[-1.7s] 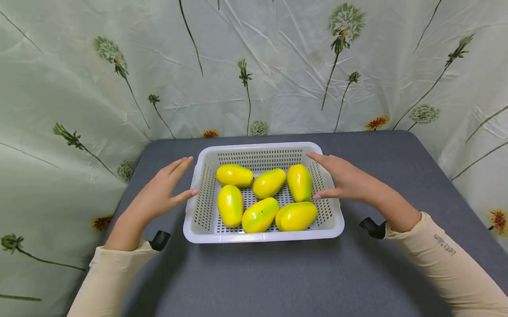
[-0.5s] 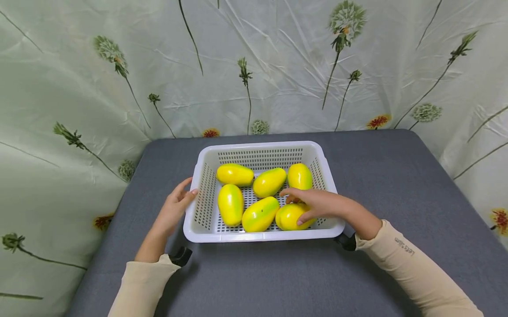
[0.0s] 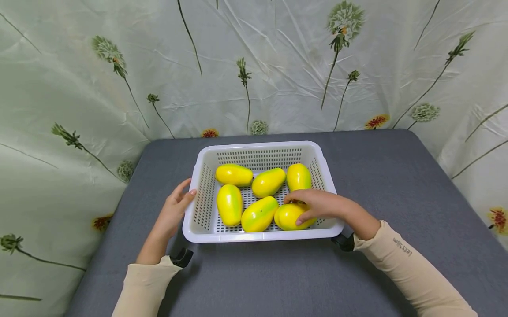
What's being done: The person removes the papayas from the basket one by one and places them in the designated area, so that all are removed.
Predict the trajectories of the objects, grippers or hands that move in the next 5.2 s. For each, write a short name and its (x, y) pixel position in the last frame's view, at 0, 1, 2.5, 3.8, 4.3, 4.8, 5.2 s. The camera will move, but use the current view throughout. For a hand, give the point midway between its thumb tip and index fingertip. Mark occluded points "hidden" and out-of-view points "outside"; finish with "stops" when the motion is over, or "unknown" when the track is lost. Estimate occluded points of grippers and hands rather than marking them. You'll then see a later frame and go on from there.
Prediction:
yellow papaya: (294, 217) (301, 193) (345, 168) (349, 167) stops
right hand: (289, 216) (304, 192) (346, 162) (340, 151) (314, 155) (296, 162) (289, 166)

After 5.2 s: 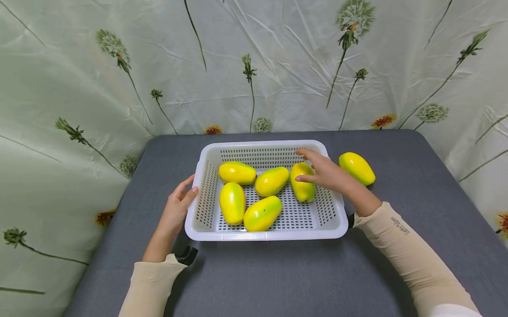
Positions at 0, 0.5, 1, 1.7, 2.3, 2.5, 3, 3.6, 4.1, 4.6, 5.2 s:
yellow papaya: (302, 182) (296, 188) (294, 192) (296, 192) (291, 187) (292, 184) (308, 168) (343, 161) (356, 170) (349, 185) (346, 189)
right hand: (294, 166) (289, 179) (287, 185) (290, 187) (289, 181) (291, 179) (313, 166) (351, 158) (365, 167) (355, 180) (353, 184)

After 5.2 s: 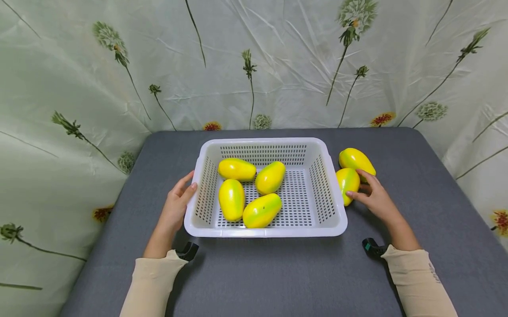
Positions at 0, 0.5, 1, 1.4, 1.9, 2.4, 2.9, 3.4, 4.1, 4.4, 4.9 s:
right hand: (352, 181) (356, 177) (367, 159) (361, 148) (331, 141) (288, 154) (268, 176) (258, 195) (261, 207) (262, 206) (262, 202)

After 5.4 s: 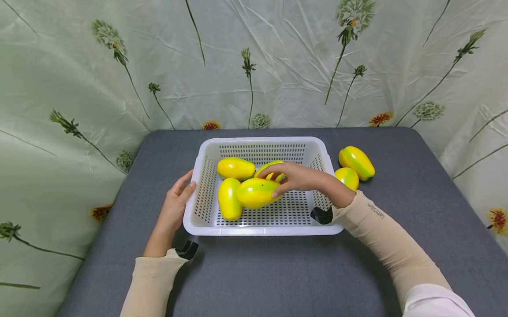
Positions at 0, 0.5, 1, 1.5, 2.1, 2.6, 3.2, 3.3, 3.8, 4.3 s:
yellow papaya: (259, 193) (264, 179) (287, 152) (320, 146) (350, 157) (374, 175) (373, 190) stops
right hand: (262, 188) (271, 175) (298, 152) (332, 148) (362, 159) (385, 178) (384, 191) (384, 192) (390, 183) (393, 163)

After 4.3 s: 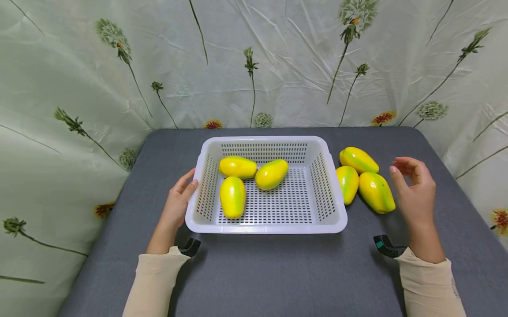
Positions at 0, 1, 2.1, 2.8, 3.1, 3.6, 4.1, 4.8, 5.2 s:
yellow papaya: (271, 174) (271, 174) (271, 174) (271, 177) (271, 177) (272, 169) (277, 156) (298, 143) (320, 138)
right hand: (395, 163) (331, 121) (264, 160) (268, 172) (269, 172) (268, 165) (276, 152) (300, 138) (324, 133)

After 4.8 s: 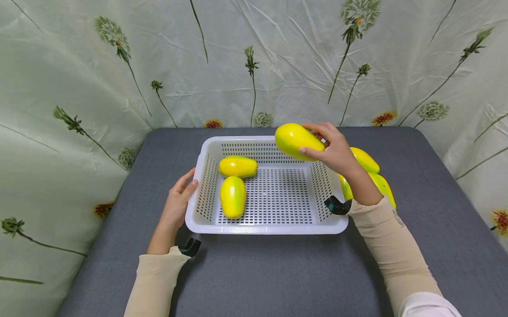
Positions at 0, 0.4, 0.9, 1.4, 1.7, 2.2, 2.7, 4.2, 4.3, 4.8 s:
yellow papaya: (299, 143) (321, 138) (353, 143) (386, 158) (396, 166) (398, 176) (395, 183) stops
right hand: (301, 138) (325, 133) (358, 137) (392, 153) (404, 161) (407, 171) (407, 174) (334, 115) (322, 117) (269, 134)

